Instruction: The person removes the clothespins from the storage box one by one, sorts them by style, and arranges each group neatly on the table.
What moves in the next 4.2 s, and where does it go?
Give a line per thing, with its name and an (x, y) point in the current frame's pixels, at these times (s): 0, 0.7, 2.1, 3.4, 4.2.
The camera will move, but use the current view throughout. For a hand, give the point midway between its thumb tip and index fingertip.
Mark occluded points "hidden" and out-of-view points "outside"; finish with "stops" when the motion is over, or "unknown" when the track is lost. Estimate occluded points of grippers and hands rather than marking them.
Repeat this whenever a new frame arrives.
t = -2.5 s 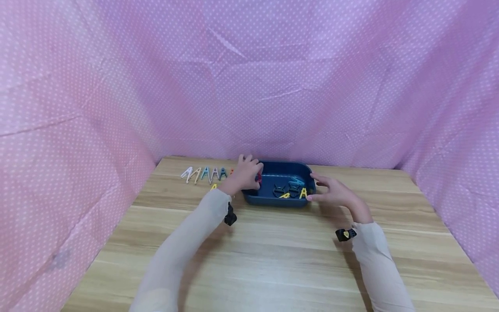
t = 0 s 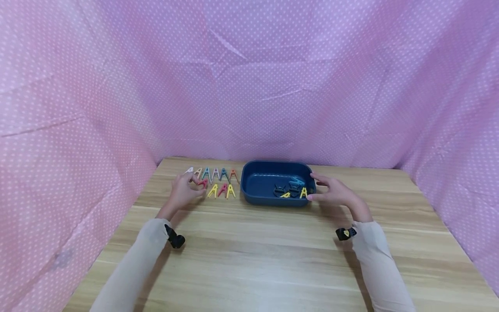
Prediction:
left hand: (198, 190) (198, 194) (197, 195) (242, 170) (293, 180)

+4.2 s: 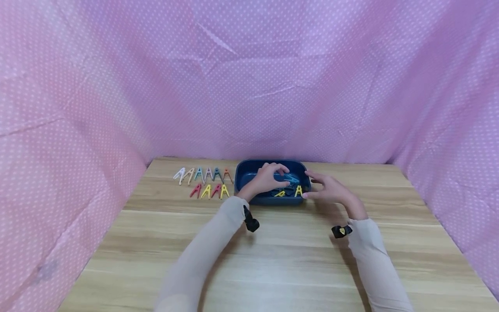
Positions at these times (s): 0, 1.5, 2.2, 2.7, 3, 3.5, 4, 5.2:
yellow clothespin: (299, 191) (298, 187) (297, 188) (297, 188) (297, 185) (290, 179) (273, 169) (209, 168)
left hand: (287, 179) (297, 188) (296, 189) (296, 189) (296, 187) (289, 182) (269, 173) (205, 172)

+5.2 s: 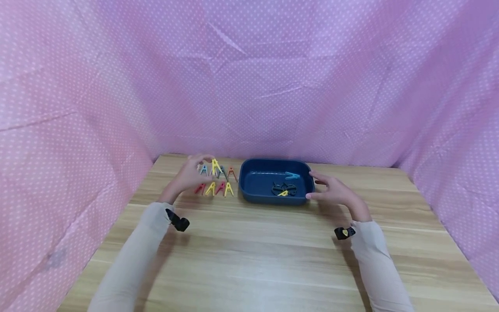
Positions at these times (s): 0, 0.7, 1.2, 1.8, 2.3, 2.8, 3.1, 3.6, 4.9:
yellow clothespin: (215, 166) (194, 177) (188, 183) (192, 186) stops
left hand: (211, 170) (188, 179) (182, 185) (185, 189) (188, 190) (197, 181) (220, 176) (260, 168) (293, 180)

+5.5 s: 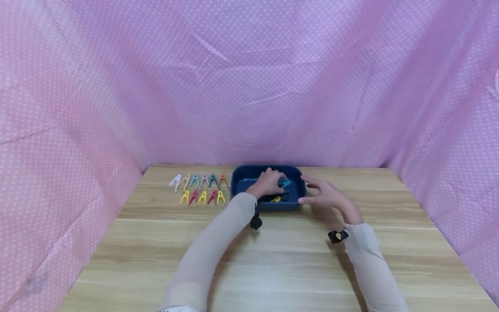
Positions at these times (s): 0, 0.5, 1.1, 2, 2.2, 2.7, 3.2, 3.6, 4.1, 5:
light blue clothespin: (285, 183) (285, 183) (276, 183) (268, 179) (264, 175) (221, 167) (188, 177) (175, 187) (174, 193) (177, 195)
left hand: (285, 186) (284, 185) (272, 186) (264, 183) (258, 180) (216, 176) (181, 184) (169, 196) (168, 202) (169, 205)

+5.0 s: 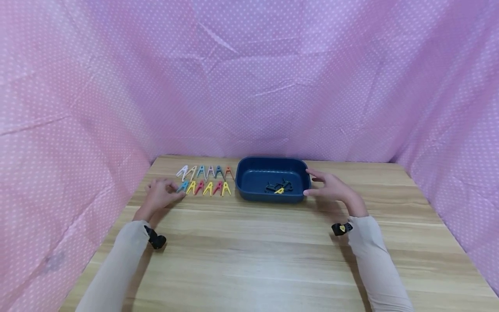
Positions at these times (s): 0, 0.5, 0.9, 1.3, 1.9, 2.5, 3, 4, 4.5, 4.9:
yellow clothespin: (280, 191) (280, 191) (280, 191) (280, 191) (280, 191) (280, 191) (280, 191) (278, 185) (278, 180) (280, 173)
left hand: (176, 195) (178, 195) (178, 196) (179, 190) (215, 170) (272, 185) (278, 192) (272, 186) (274, 181) (275, 173)

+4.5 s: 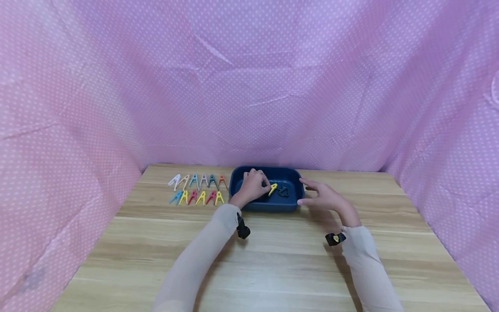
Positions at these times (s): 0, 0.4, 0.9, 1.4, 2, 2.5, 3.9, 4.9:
yellow clothespin: (272, 189) (274, 182) (259, 174) (224, 165) (190, 171) (168, 182) (169, 192) (171, 194)
left hand: (268, 189) (270, 181) (254, 173) (218, 165) (182, 172) (160, 183) (160, 194) (161, 197)

